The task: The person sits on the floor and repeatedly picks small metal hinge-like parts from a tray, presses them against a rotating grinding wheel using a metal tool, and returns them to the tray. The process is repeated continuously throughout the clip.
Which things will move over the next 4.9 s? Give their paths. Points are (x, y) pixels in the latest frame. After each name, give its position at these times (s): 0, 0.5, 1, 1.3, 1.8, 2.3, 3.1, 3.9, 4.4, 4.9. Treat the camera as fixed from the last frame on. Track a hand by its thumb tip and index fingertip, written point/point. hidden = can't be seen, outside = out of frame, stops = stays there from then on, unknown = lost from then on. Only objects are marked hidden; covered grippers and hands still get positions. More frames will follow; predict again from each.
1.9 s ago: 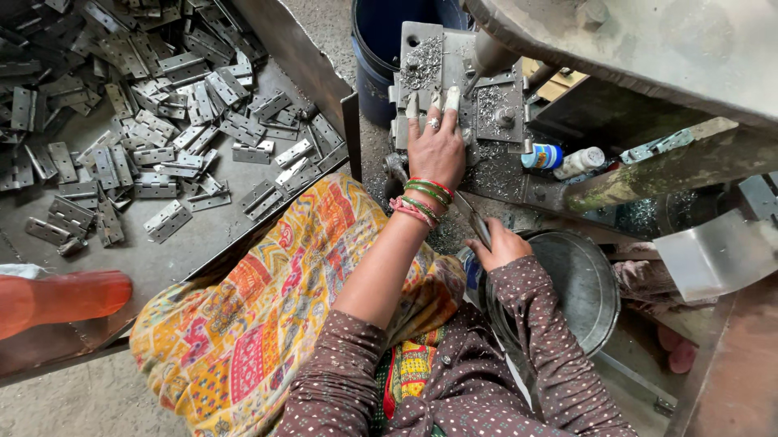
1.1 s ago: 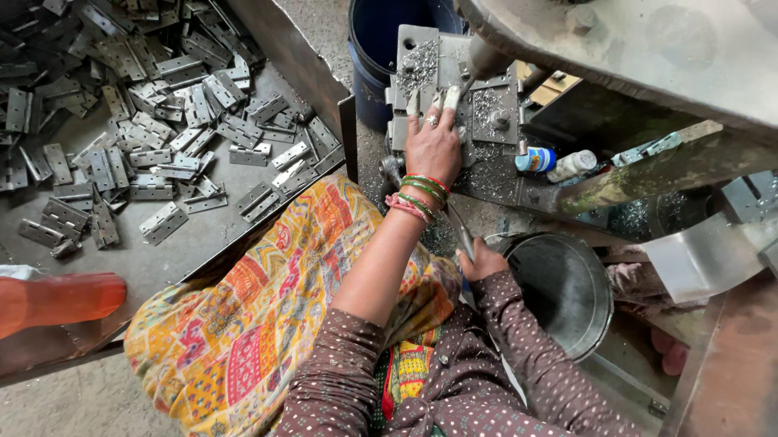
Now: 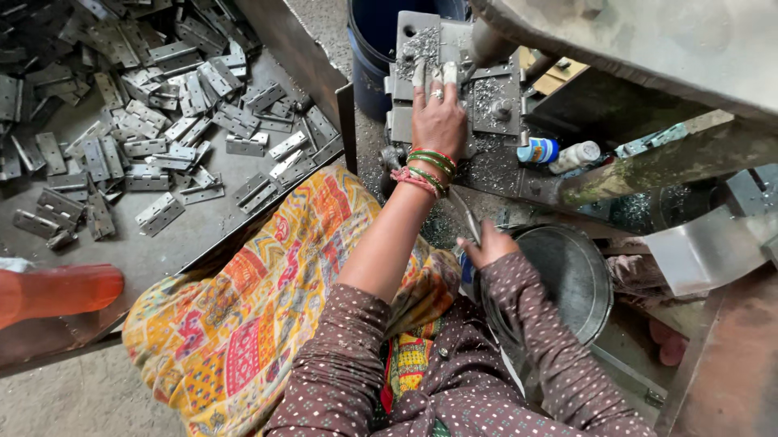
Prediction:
metal lever handle: (468, 218) (469, 216) (463, 219) (457, 223) (489, 196) (497, 189) (480, 203) (467, 213) stops
small steel hinge: (451, 83) (449, 83) (451, 70) (456, 61) (455, 60) stops
small steel hinge: hidden hidden hidden hidden hidden (166, 137) (301, 134) (453, 140) (458, 137) (450, 100)
left hand: (457, 112)/(451, 105) (451, 123)/(446, 118) (452, 128)/(448, 125) (455, 107)/(450, 104) (333, 171)/(320, 148) (175, 134)/(167, 126) (283, 151)/(268, 135) (450, 170)/(446, 154) (468, 169)/(447, 149) (448, 121)/(445, 108)
right hand: (459, 241)/(483, 233) (460, 241)/(486, 232) (456, 247)/(480, 233) (455, 243)/(471, 238) (489, 234)/(510, 219) (496, 220)/(522, 210) (473, 229)/(498, 221) (457, 238)/(485, 221) (456, 237)/(489, 218) (459, 240)/(487, 230)

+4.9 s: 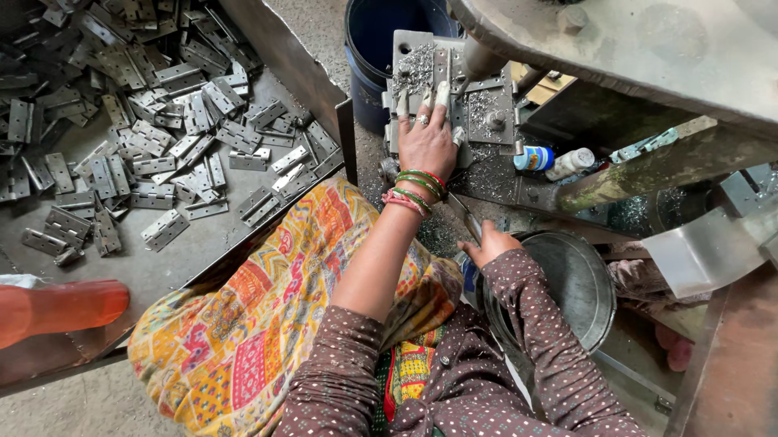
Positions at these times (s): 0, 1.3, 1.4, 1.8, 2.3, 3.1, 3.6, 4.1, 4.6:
metal lever handle: (468, 220) (463, 235) (458, 231) (469, 223) (470, 221) (466, 219) (467, 219) (470, 220) (461, 229)
small steel hinge: (449, 67) (449, 53) (449, 51) (450, 40) hidden hidden hidden hidden hidden
small steel hinge: (447, 110) (449, 96) (449, 94) (448, 81) (448, 93) (451, 131) (453, 137) (455, 142) (450, 111)
left hand: (446, 131)/(442, 118) (448, 135)/(445, 128) (450, 135)/(447, 128) (448, 120)/(445, 117) (447, 138)/(443, 137) (436, 138)/(431, 123) (433, 133)/(428, 113) (455, 181)/(447, 161) (448, 136)/(442, 129)
right hand: (461, 246)/(488, 236) (460, 250)/(476, 243) (454, 250)/(471, 240) (458, 248)/(486, 237) (466, 241)/(486, 234) (458, 242)/(482, 222) (461, 242)/(482, 222) (461, 242)/(484, 223) (455, 248)/(475, 237)

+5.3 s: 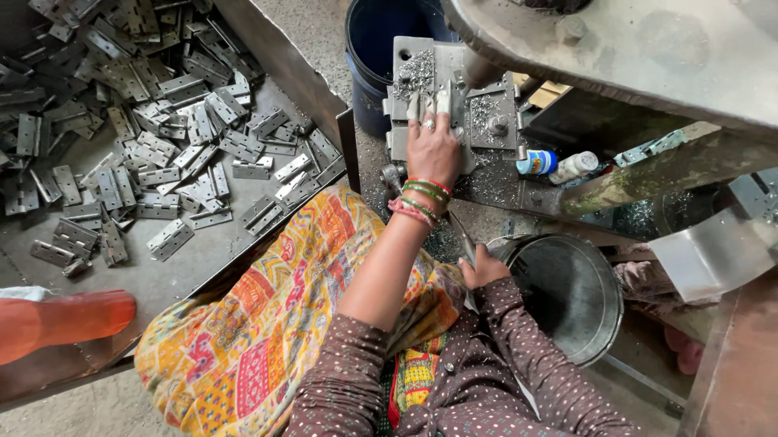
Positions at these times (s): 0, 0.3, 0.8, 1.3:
metal lever handle: (463, 238) (472, 229) (464, 239) (467, 214)
small steel hinge: (451, 102) (450, 97) (451, 85) (451, 85)
left hand: (450, 136)/(445, 133) (452, 141)/(445, 139) (446, 157)/(446, 154) (296, 214)/(284, 194)
right hand: (459, 259)/(476, 253) (465, 256)/(491, 243) (457, 259)/(477, 240) (464, 268)/(490, 220)

